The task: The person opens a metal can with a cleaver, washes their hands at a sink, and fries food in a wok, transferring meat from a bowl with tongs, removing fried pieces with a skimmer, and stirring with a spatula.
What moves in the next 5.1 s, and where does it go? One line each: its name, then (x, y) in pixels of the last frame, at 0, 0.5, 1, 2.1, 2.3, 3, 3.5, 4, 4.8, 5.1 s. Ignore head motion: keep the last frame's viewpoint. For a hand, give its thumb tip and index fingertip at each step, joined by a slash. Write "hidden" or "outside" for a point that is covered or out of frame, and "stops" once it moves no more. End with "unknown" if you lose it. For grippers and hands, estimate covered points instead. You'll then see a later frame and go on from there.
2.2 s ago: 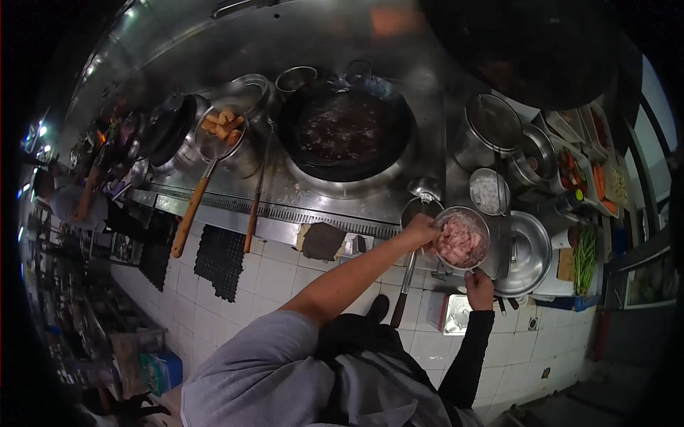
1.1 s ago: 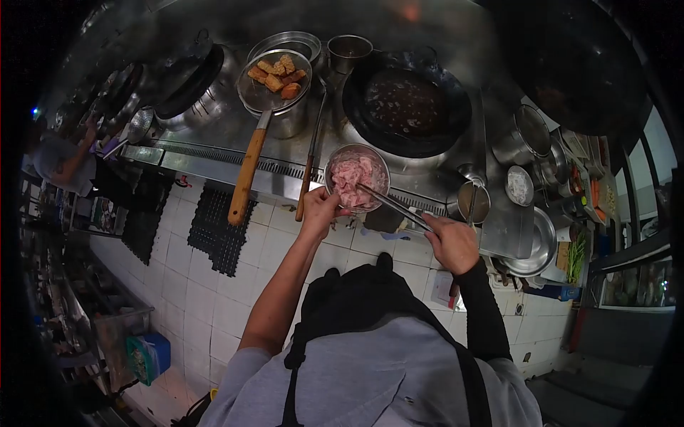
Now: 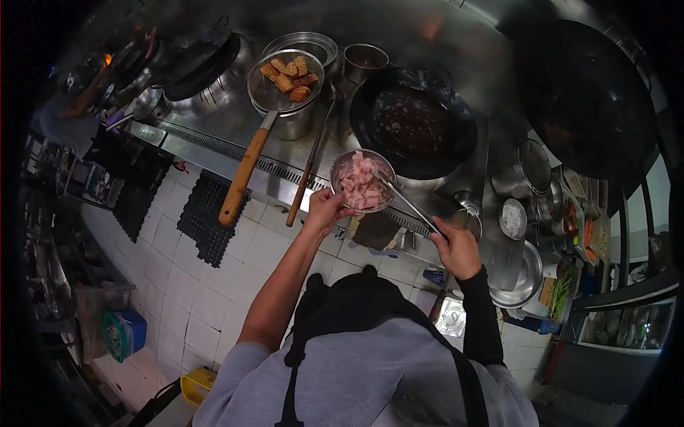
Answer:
steel bowl with pink marinade: (362, 181) (364, 180) (355, 173) (362, 175) (357, 176) (355, 174) (354, 168) stops
metal tongs: (410, 205) (426, 211) (435, 176) (448, 162) (452, 154) (452, 162) (441, 162) (422, 192) (455, 165) (441, 150)
marinated meat pieces: (361, 183) (364, 182) (356, 178) (362, 178) (357, 179) (353, 179) (352, 172) stops
left hand: (343, 196)/(341, 199) (341, 196)/(341, 198) (337, 189)/(336, 193) (342, 190)/(339, 194) (338, 192)/(333, 197) (337, 190)/(333, 194) (335, 185)/(332, 188) stops
right hand: (437, 237)/(437, 220) (454, 242)/(456, 221) (465, 215)/(465, 196) (469, 185)/(470, 172) (470, 186)/(473, 173) (469, 190)/(473, 176) (468, 201)/(466, 183) (456, 209)/(457, 192) (479, 197)/(480, 183) (461, 183)/(466, 170)

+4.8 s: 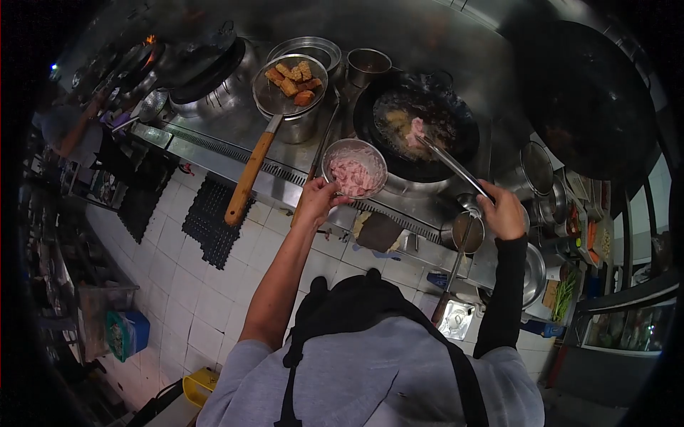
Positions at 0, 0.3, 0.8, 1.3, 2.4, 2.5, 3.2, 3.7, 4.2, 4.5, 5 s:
steel bowl with pink marinade: (354, 169) (357, 169) (355, 168) (351, 170) (358, 163) (359, 160) (368, 167) (360, 162) stops
metal tongs: (455, 167) (442, 152) (449, 157) (426, 169) (406, 178) (399, 174) (447, 130) (403, 181) (425, 168) (434, 149) (398, 178)
marinated meat pieces: (352, 174) (355, 175) (350, 174) (345, 176) (353, 168) (353, 166) (365, 175) (352, 167) (357, 169) (356, 171) (353, 166)
right hand: (480, 198)/(481, 184) (462, 185)/(467, 172) (474, 187)/(475, 171) (455, 191)/(455, 173) (440, 196)/(439, 178) (437, 199)/(434, 181) (471, 149)/(473, 139) (438, 200)/(435, 184) (463, 196)/(460, 177) (462, 171)/(463, 158) (436, 198)/(432, 181)

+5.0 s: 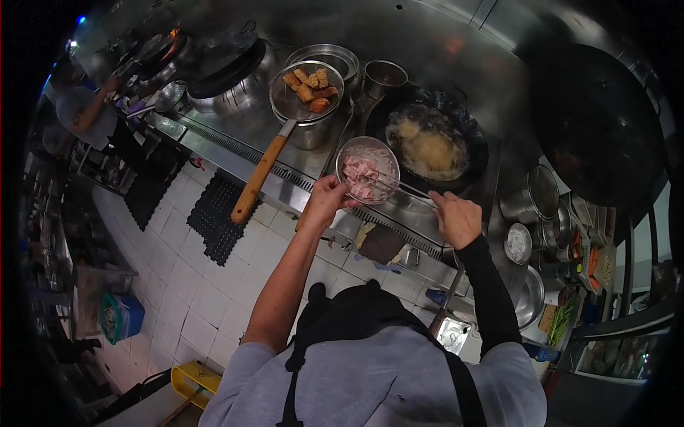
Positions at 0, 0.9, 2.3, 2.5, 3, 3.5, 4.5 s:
metal tongs: (404, 192) (408, 185) (444, 157) (445, 151) (415, 176) (432, 163) (402, 175)
marinated meat pieces: (361, 176) (357, 173) (363, 181) (356, 178) (355, 169) (427, 146) (427, 146)
right hand: (440, 214)/(437, 197) (443, 208)/(442, 193) (467, 176)/(471, 165) (464, 176)/(467, 164) (448, 203)/(446, 186) (459, 188)/(458, 175) (430, 198)/(431, 180)

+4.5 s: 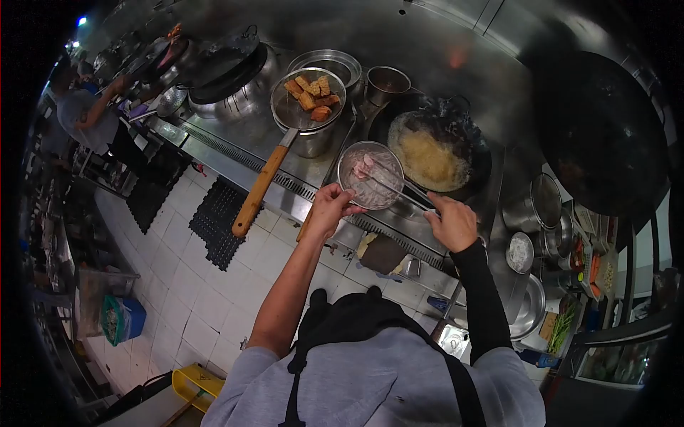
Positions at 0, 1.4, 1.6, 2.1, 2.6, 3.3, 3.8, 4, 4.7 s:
steel bowl with pink marinade: (371, 175) (369, 268) (424, 289) (500, 329) hidden hidden hidden hidden hidden
metal tongs: (404, 189) (486, 288) stops
wire skimmer with wooden handle: (289, 138) (289, 138) (289, 138) (289, 138) (289, 138) (289, 138) (210, 137) (145, 147) (50, 266)
steel bowl of white starch: (520, 253) (520, 253) (520, 253) (526, 262) (520, 283) hidden hidden hidden hidden
golden fried pieces: (312, 97) (312, 97) (312, 97) (312, 97) (312, 97) (312, 97) (215, 97) (129, 115) hidden
left hand: (351, 191)/(347, 198) (343, 276)/(345, 277) (400, 297)/(400, 298) (487, 335)/(486, 336) (458, 345)/(457, 344) (200, 371)/(201, 366) (191, 377)/(193, 378) (185, 378)/(188, 378) (112, 339)/(114, 338)
right hand: (432, 214)/(433, 195) (496, 300)/(504, 299) (507, 282)/(507, 285) (525, 278)/(523, 276) (528, 299)/(524, 302) (277, 229)/(266, 227) (191, 168)/(197, 166) (140, 188)/(143, 192) (50, 268)/(51, 268)

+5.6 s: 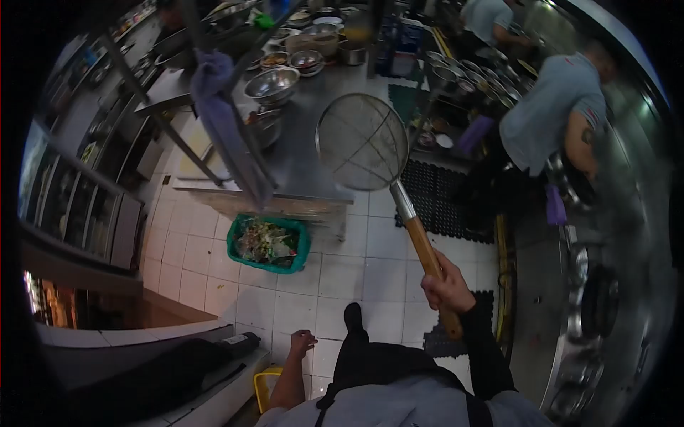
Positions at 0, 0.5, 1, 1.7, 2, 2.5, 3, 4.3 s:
wire skimmer with wooden handle: (402, 200) (518, 390) outside (568, 419) stops
left hand: (311, 335)/(311, 333) (370, 355)/(369, 353) (458, 391)/(457, 389) (493, 412)/(491, 412) outside outside outside outside
right hand: (426, 282)/(427, 250) outside/(508, 422) outside outside outside outside outside unknown

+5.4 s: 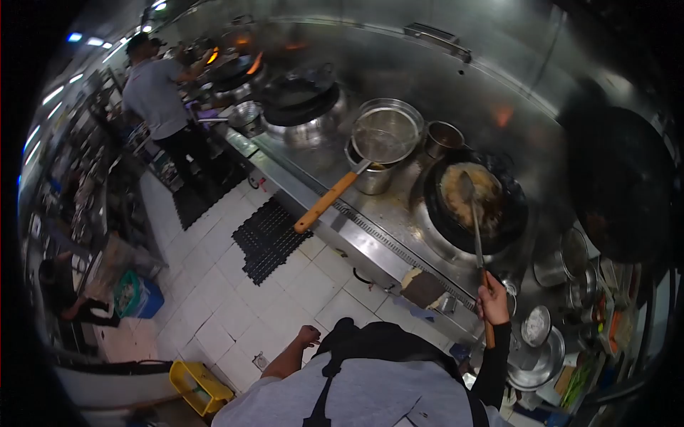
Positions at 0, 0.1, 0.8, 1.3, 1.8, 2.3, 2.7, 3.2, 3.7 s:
long metal spatula with wooden handle: (479, 251) (484, 253) (506, 289) (480, 264) (508, 261) (485, 246) (485, 246) (488, 268) (487, 261)
left hand: (319, 333)/(319, 334) (317, 337)/(317, 338) (317, 337)/(318, 338) (334, 309)/(334, 309) (315, 339)/(315, 339) (329, 321)/(328, 321) (322, 337)/(320, 337) (324, 324)/(323, 326) (320, 332)/(320, 332)
right hand: (483, 291)/(486, 273) (483, 294)/(487, 275) (512, 335)/(518, 314) (490, 294)/(500, 274) (509, 283)/(515, 271) (499, 257)/(497, 260) (490, 272)/(492, 257) (492, 309)/(498, 288) (469, 298)/(483, 285)

